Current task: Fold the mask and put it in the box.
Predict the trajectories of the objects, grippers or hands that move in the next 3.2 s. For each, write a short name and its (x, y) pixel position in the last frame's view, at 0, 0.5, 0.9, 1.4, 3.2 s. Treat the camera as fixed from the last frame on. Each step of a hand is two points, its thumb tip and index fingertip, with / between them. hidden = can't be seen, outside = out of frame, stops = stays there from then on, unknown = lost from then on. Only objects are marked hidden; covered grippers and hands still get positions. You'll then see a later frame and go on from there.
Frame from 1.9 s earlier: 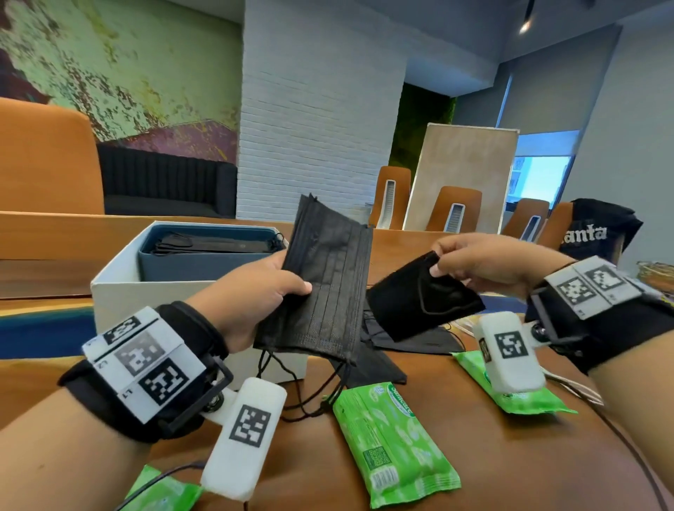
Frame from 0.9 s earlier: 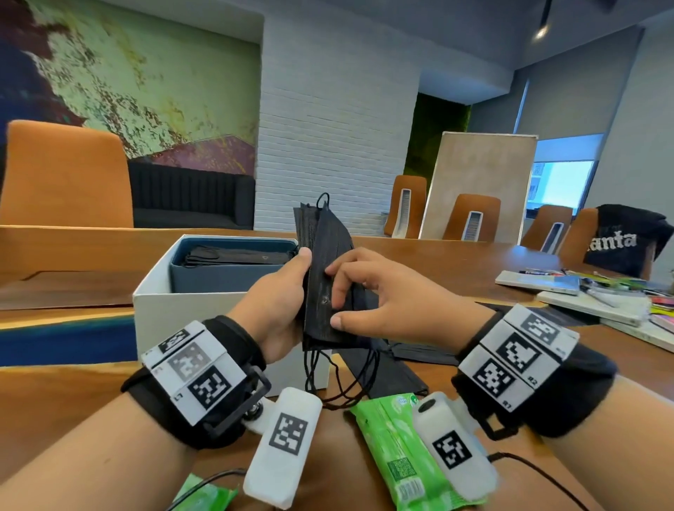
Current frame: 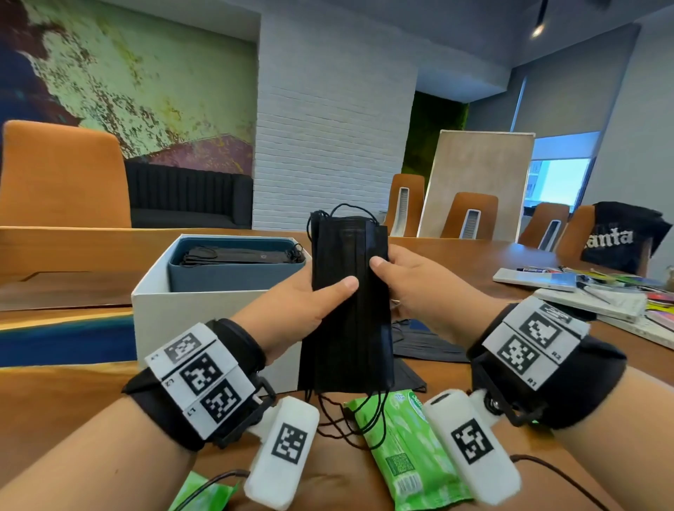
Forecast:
stack of black face masks: (349, 303) (346, 282) (303, 227) (282, 204) (226, 249)
left hand: (358, 279)/(363, 266) (328, 252)/(341, 239) (281, 212)/(283, 200) (257, 210)/(255, 185) (157, 275)/(168, 290)
right hand: (366, 255)/(358, 262) (366, 248)/(360, 256) (344, 282)/(332, 270) (348, 225)/(338, 229) (287, 243)/(290, 240)

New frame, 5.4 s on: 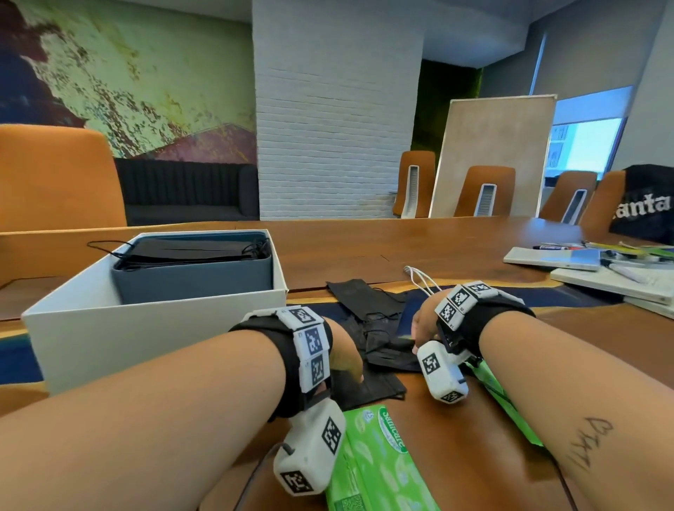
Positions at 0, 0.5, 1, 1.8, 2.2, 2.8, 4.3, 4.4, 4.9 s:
bunch of black face masks: (388, 346) (397, 332) (409, 303) (365, 275) (356, 282) (334, 318) (219, 226) (217, 225) (195, 221)
black face mask: (360, 297) (360, 297) (360, 297) (360, 297) (360, 297) (360, 297) (360, 297) (360, 297) (330, 290)

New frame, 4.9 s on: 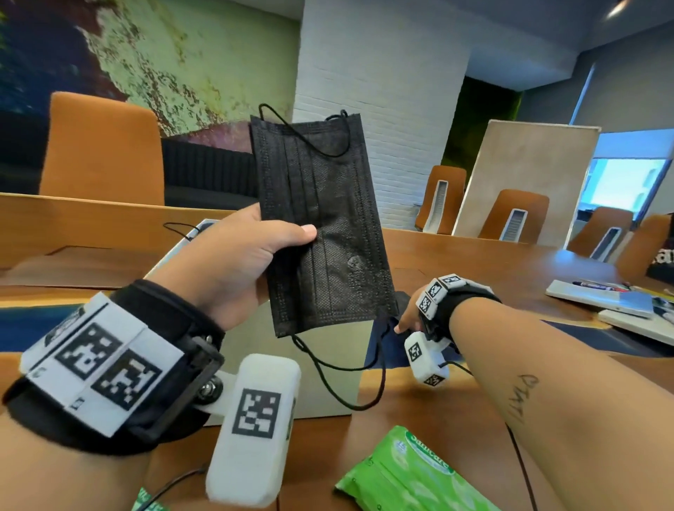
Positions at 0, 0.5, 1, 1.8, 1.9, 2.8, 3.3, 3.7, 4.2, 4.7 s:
bunch of black face masks: (322, 223) (334, 238) (383, 329) (154, 325) (153, 318) (173, 371) (151, 408) (143, 398) (127, 366) (120, 392)
black face mask: (401, 306) (409, 313) (525, 239) (58, 343) (46, 352) hidden hidden hidden hidden hidden
left hand: (316, 233)/(335, 214) (325, 245)/(344, 229) (369, 316)/(387, 316) (97, 300)/(159, 292) (108, 326)/(141, 299) (127, 394)/(148, 326) (94, 420)/(127, 314) (113, 428)/(150, 362) (87, 351)/(119, 322) (90, 354)/(120, 338)
right hand: (390, 330)/(416, 330) (421, 327)/(432, 324) (528, 253)/(512, 235) (210, 335)/(172, 299) (206, 343)/(174, 313) (195, 365)/(168, 341) (140, 388)/(167, 318) (152, 298)/(191, 243) (141, 311)/(144, 292) (143, 339)/(123, 343)

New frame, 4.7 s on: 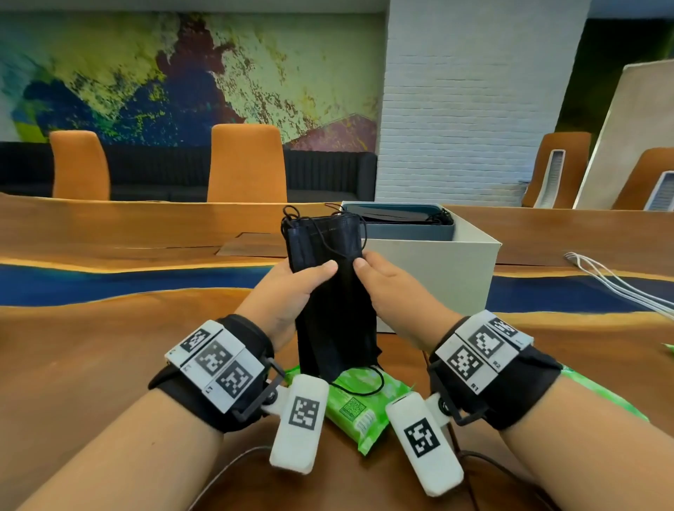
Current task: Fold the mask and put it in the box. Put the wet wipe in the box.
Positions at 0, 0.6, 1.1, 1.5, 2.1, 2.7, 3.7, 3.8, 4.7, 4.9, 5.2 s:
bunch of black face masks: (332, 295) (337, 168) (402, 154) (395, 180) (387, 211) stops
green wet wipe pack: (356, 404) (356, 404) (356, 404) (356, 404) (356, 404) (356, 404) (340, 370) (342, 352) (411, 213) (407, 233) (401, 243)
left hand: (335, 259)/(346, 253) (316, 138)/(340, 151) (347, 224)/(354, 238) (349, 236)/(353, 238) (352, 239)/(352, 238) (324, 261)/(322, 268) (336, 342)/(322, 355) (331, 323)/(323, 336) (344, 240)/(353, 248) (345, 246)/(350, 251) (344, 246)/(346, 249)
right hand: (355, 255)/(339, 261) (382, 204)/(364, 201) (457, 156)/(449, 159) unknown

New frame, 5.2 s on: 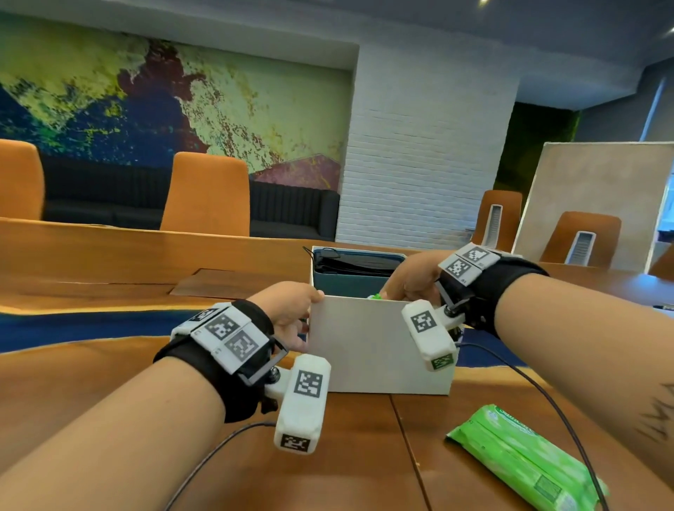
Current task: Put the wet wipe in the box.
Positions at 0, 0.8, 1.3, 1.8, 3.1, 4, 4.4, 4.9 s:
green wet wipe pack: (527, 458) (527, 458) (527, 458) (497, 445) (376, 289) hidden hidden hidden
left hand: (321, 301)/(321, 303) (387, 307)/(379, 324) (487, 393)/(472, 409) (502, 410)/(473, 415) (325, 292)/(329, 298) (332, 289)/(323, 286) (471, 269)/(473, 264) (661, 358)/(612, 370)
right hand: (385, 303)/(388, 308) (494, 280)/(484, 295) (601, 463)/(621, 488) (558, 467)/(558, 472) (379, 283)/(389, 295) (405, 263)/(403, 266) (547, 282)/(545, 286) outside

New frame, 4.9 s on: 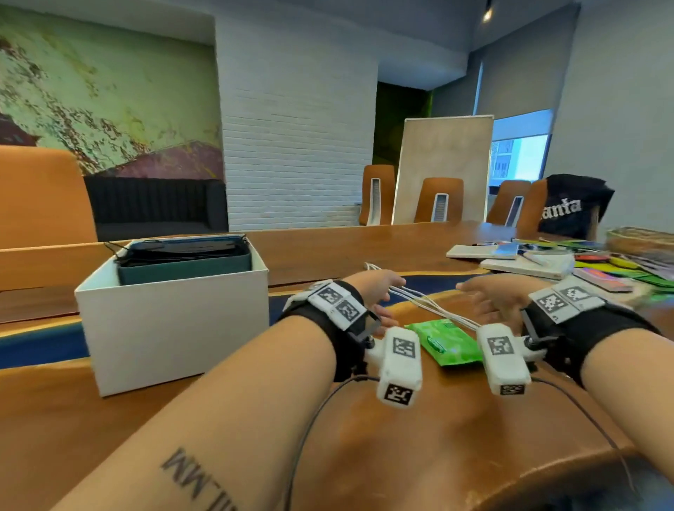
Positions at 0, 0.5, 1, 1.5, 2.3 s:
green wet wipe pack: (447, 342) (454, 334) (400, 293) (155, 260) (146, 247)
left hand: (407, 283)/(390, 301) (434, 317)/(432, 331) (377, 285)/(384, 297) (134, 212)/(151, 239) (131, 253)/(130, 257)
right hand: (453, 292)/(471, 305) (452, 318)/(462, 339) (399, 271)/(398, 283) (264, 232)/(264, 234) (208, 258)/(212, 263)

